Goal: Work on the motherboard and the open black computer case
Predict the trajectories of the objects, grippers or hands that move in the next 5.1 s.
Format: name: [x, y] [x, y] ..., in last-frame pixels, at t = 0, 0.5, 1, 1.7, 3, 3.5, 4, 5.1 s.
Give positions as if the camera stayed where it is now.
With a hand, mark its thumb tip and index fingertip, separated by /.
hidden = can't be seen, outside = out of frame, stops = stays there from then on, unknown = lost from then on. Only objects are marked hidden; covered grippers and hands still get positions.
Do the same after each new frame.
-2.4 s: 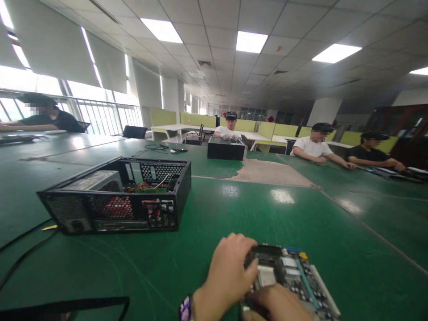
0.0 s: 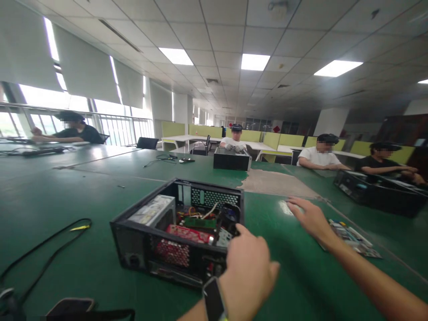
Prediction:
open black computer case: [182, 232] [241, 264] stops
left hand: [276, 265]/[256, 248] [243, 259]/[243, 251] [244, 258]/[244, 257] [243, 261]/[241, 256] [243, 263]/[245, 255] unknown
right hand: [288, 205]/[285, 204] [267, 259]/[261, 251] [265, 257]/[261, 248] [265, 259]/[260, 249] stops

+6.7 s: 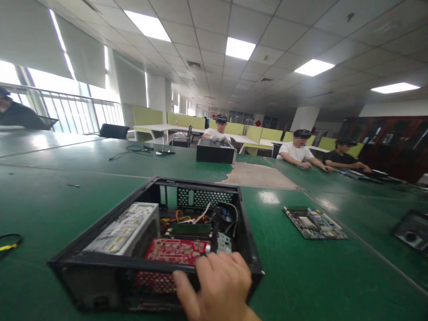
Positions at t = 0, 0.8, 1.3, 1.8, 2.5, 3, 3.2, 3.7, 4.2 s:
open black computer case: [171, 245] [94, 214] stops
loose black motherboard: [314, 223] [314, 223] [315, 224] [295, 250] [243, 316] stops
RAM stick: hidden hidden hidden [249, 251] [228, 265] [228, 264] [227, 267] [226, 267] [224, 270]
right hand: [181, 274]/[198, 280] [208, 234]/[212, 214] [305, 236]/[303, 233] unknown

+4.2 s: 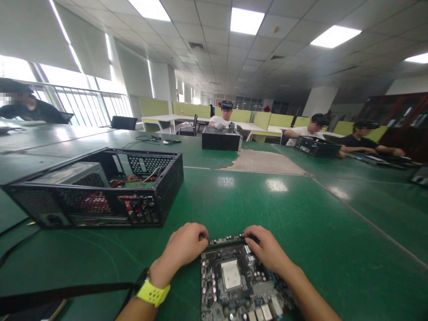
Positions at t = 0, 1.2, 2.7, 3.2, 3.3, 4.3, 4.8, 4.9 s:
open black computer case: [102, 188] [102, 188] [102, 188] [106, 185] [105, 185] [226, 248] stops
loose black motherboard: [243, 281] [243, 281] [302, 212] [312, 203] [311, 204] [316, 204] stops
RAM stick: [227, 243] [226, 242] [283, 200] hidden hidden hidden hidden hidden
left hand: [201, 242]/[206, 244] [203, 251]/[204, 252] [204, 226]/[197, 239] [165, 184]/[157, 181] [163, 183]/[156, 183] [220, 237]/[221, 227] unknown
right hand: [248, 241]/[244, 240] [243, 238]/[241, 240] [282, 222]/[279, 213] [311, 204]/[309, 205] [316, 203]/[315, 206] [247, 233]/[241, 225] stops

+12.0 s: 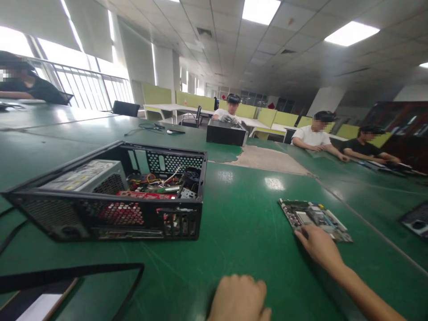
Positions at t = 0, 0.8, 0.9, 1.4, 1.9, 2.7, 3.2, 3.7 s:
open black computer case: [120, 193] [120, 193] [120, 193] [120, 193] [120, 193] [128, 193] [233, 230] [231, 238]
loose black motherboard: [314, 220] [274, 285] [275, 282] [274, 281] [283, 280] [339, 213] [352, 209] [352, 209]
RAM stick: [295, 203] [249, 247] [249, 244] [253, 242] [256, 245] hidden hidden hidden
left hand: [263, 304]/[259, 297] [235, 248]/[238, 249] [235, 247]/[238, 248] [234, 249]/[238, 243] [238, 239]/[239, 237] [213, 198]/[203, 204] [335, 277]/[311, 264] unknown
right hand: [296, 231]/[299, 233] [264, 246]/[262, 248] [264, 244]/[263, 247] [269, 245]/[261, 239] unknown

